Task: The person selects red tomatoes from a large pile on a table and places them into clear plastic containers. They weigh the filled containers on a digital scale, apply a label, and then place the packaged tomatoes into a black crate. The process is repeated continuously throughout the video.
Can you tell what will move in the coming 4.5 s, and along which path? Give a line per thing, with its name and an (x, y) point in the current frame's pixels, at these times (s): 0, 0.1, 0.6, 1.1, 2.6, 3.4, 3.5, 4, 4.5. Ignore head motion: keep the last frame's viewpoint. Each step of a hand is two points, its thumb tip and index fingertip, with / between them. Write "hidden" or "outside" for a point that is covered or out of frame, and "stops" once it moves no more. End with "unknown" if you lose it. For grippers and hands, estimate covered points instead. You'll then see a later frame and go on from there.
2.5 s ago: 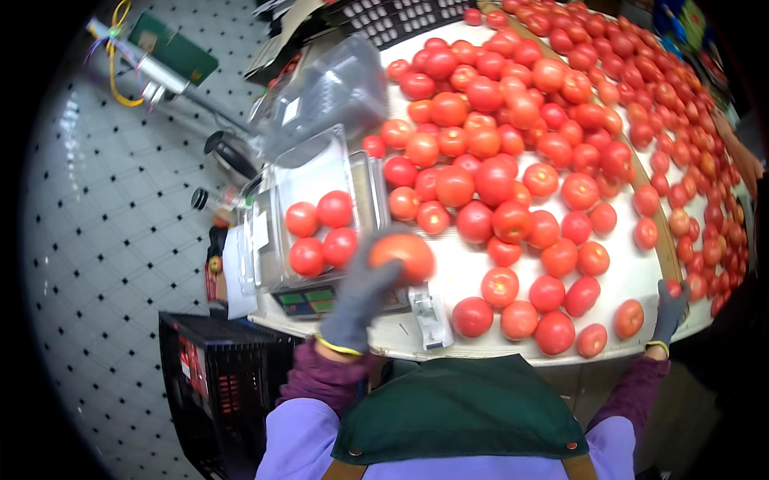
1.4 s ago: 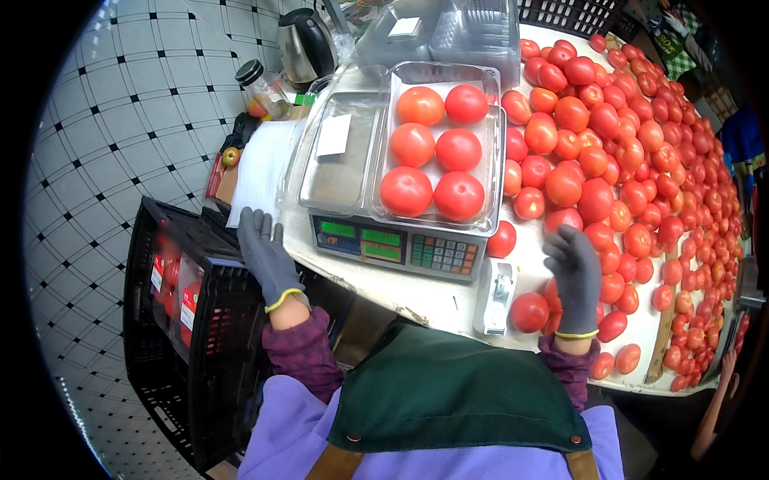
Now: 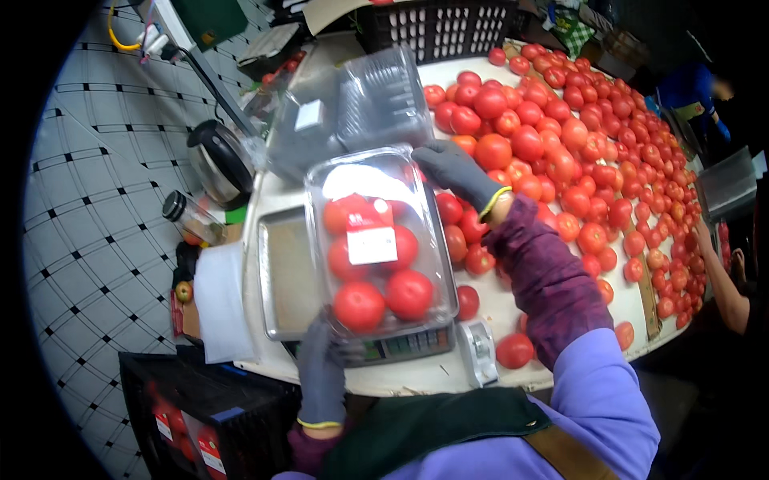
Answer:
clear plastic clamshell container: (379, 246) (362, 241) (364, 245) (371, 248) (389, 242) (373, 192) (365, 193) (374, 235) outside
left hand: (322, 320)/(329, 305) (307, 318)/(312, 302) (289, 311)/(300, 300) (416, 375)/(421, 376) (354, 302)/(325, 248) (297, 252)/(300, 221) (292, 262)/(290, 229) (322, 335)/(293, 290) unknown
right hand: (410, 154)/(416, 171) (416, 153)/(420, 172) (443, 167)/(447, 180) (494, 366)/(491, 364) (449, 368)/(445, 368) (380, 220)/(399, 219) (396, 208)/(409, 207) (453, 178)/(421, 160) outside/(170, 476)

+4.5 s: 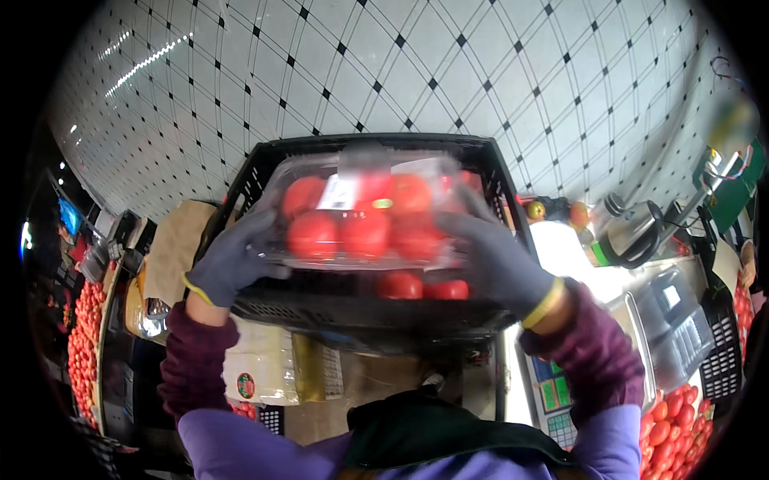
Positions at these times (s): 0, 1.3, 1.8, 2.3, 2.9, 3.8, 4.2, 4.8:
clear plastic clamshell container: hidden (677, 322) (660, 323) (631, 386) (627, 369) (630, 375) stops
white foam liner sheet: hidden (541, 260) (539, 260) (632, 365) (631, 379) (643, 395) stops
left hand: (275, 219)/(287, 193) (544, 279)/(536, 267) (543, 271)/(540, 265) (656, 369)/(649, 365) (598, 404)/(634, 394) outside outside (606, 469)/(598, 470)
right hand: (444, 228)/(436, 196) (670, 362)/(669, 362) (658, 397)/(662, 389) (584, 426)/(600, 422) (596, 449)/(615, 445) outside outside outside/(628, 476)

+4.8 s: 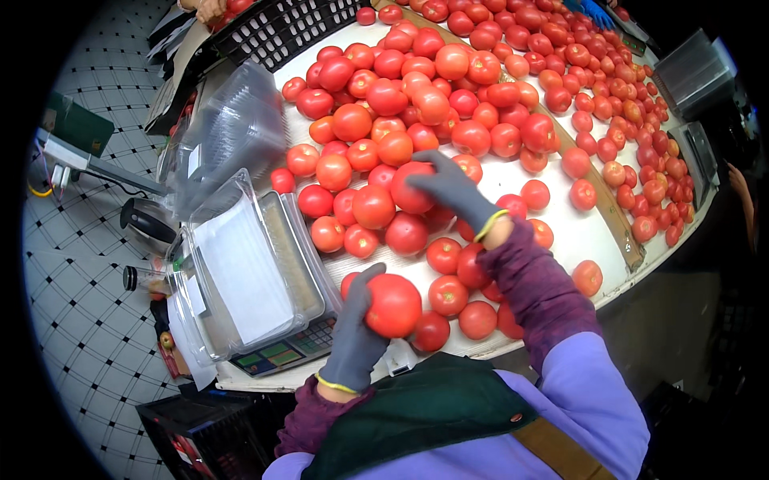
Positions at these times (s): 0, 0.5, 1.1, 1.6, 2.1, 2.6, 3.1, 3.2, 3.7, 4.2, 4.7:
large red tomato: (393, 305) (322, 323) (223, 349) (236, 319) (247, 317) stops
orange-red tomato: (412, 187) (448, 190) (361, 189) (248, 276) (267, 282) stops
red tomato: (448, 294) (448, 294) (448, 294) (448, 294) (448, 294) (448, 294) (448, 294) (448, 294) (421, 334) (227, 267) (229, 274)
large pinkish-red tomato: hidden hidden hidden hidden hidden (531, 270) (535, 266) (535, 265) (539, 261) (262, 246) (247, 236)
left hand: (354, 283)/(374, 265) (263, 348)/(326, 292) (200, 367)/(218, 318) (257, 322)/(212, 298) (261, 341)/(248, 319) (441, 344)/(454, 298) (418, 306)/(423, 269) (432, 307)/(429, 268) (419, 334)/(423, 296) (246, 279)/(221, 244) (201, 318)/(185, 299)
right hand: (418, 173)/(414, 159) (475, 170)/(450, 163) (363, 164)/(349, 171) (254, 308)/(227, 268) (465, 266)/(469, 243) (550, 289)/(561, 273) (505, 243)/(501, 229) (505, 251)/(504, 232) (533, 266)/(548, 241) (266, 275)/(258, 218) (361, 226)/(360, 216)

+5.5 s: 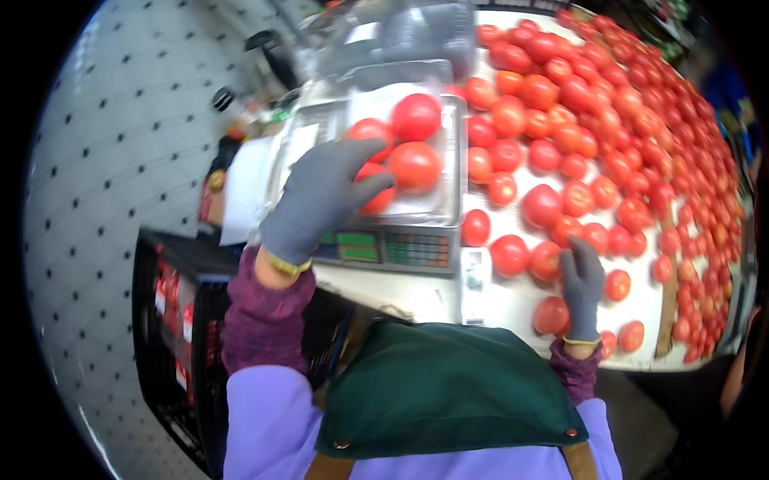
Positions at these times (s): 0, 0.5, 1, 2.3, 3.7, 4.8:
large pinkish-red tomato: (416, 118) (416, 118) (416, 118) (416, 118) (416, 118) (306, 61)
red tomato: (509, 254) (509, 254) (510, 255) (547, 228) (357, 86) (353, 92)
orange-red tomato: hidden hidden hidden hidden (522, 157) (430, 108)
left hand: (386, 183)/(378, 151) (500, 285)/(508, 258) (506, 277)/(508, 246) (548, 217)/(538, 197) (367, 108)/(353, 72) (286, 42)/(309, 39)
right hand: (564, 254)/(570, 239) (581, 266)/(589, 253) (637, 178)/(660, 176) (644, 214)/(651, 196) (553, 137)/(518, 131) (417, 131)/(434, 75)

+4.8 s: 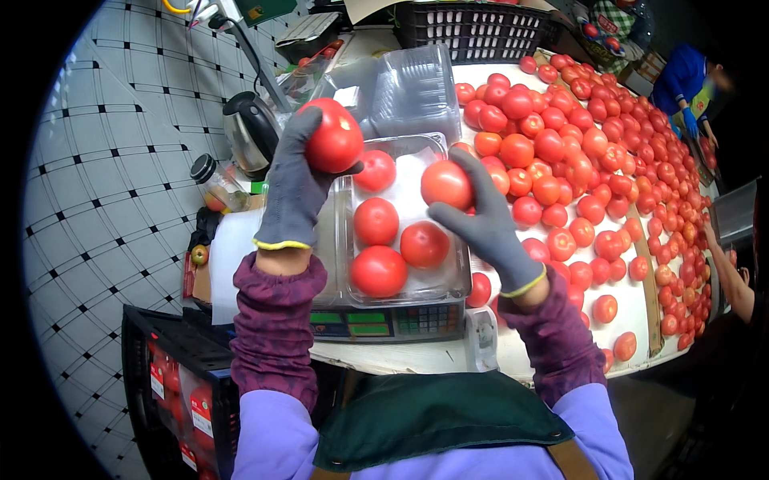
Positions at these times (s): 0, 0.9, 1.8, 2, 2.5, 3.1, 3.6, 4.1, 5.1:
large red tomato: (379, 271) (379, 271) (379, 271) (379, 271) (388, 264) (360, 269) (365, 270) (361, 274) (284, 315)
large pinkish-red tomato: (330, 136) (570, 240) (561, 242) (565, 246) (567, 247) (554, 216) hidden hidden hidden
red tomato: (374, 170) (376, 172) (385, 170) (391, 174) (379, 173) stops
orange-red tomato: (446, 186) (421, 196) stops
red tomato: hidden hidden hidden hidden (467, 157) (467, 157) (467, 157) (466, 155) (369, 267)
left hand: (311, 113)/(325, 108) (381, 169)/(381, 138) (391, 188)/(399, 151) (391, 175)/(397, 153) (396, 284)/(383, 247) (319, 244)/(362, 232) (325, 245)/(369, 236) (317, 246)/(365, 239) (231, 309)/(272, 273)
right hand: (438, 211)/(452, 155) (570, 234)/(581, 214) (563, 234)/(573, 219) (565, 239)/(582, 224) (572, 241)/(580, 227) (551, 223)/(557, 206) (486, 196)/(480, 180) (464, 169)/(477, 160) (380, 302)/(367, 250)

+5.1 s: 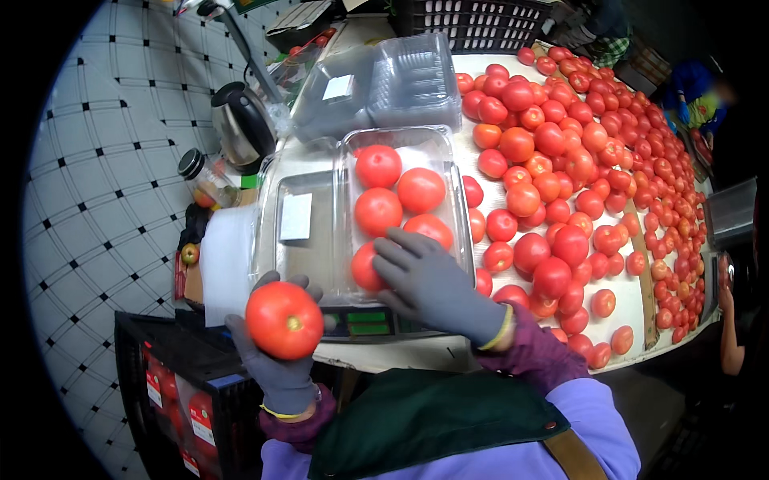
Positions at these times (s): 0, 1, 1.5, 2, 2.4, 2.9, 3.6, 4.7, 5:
clear plastic clamshell container: (375, 216) (405, 211) (404, 212) (410, 211) (410, 211) (391, 212) (375, 216) stops
red tomato: hidden hidden hidden hidden hidden hidden hidden (396, 202) (413, 201)
left hand: (227, 317)/(269, 275) (372, 279)/(369, 246) (238, 278)/(249, 256) (218, 289)/(227, 269) (229, 280)/(241, 264) (388, 103)/(380, 103) (256, 84)/(301, 102) (310, 237)/(308, 190) (386, 241)/(376, 202)
right hand: (383, 302)/(371, 249) (472, 268)/(455, 287) (469, 280)/(464, 292) (548, 240)/(534, 242) (528, 232)/(513, 230) (457, 152)/(430, 153) (420, 207)/(402, 193) (393, 210)/(391, 204) (507, 141)/(510, 130)

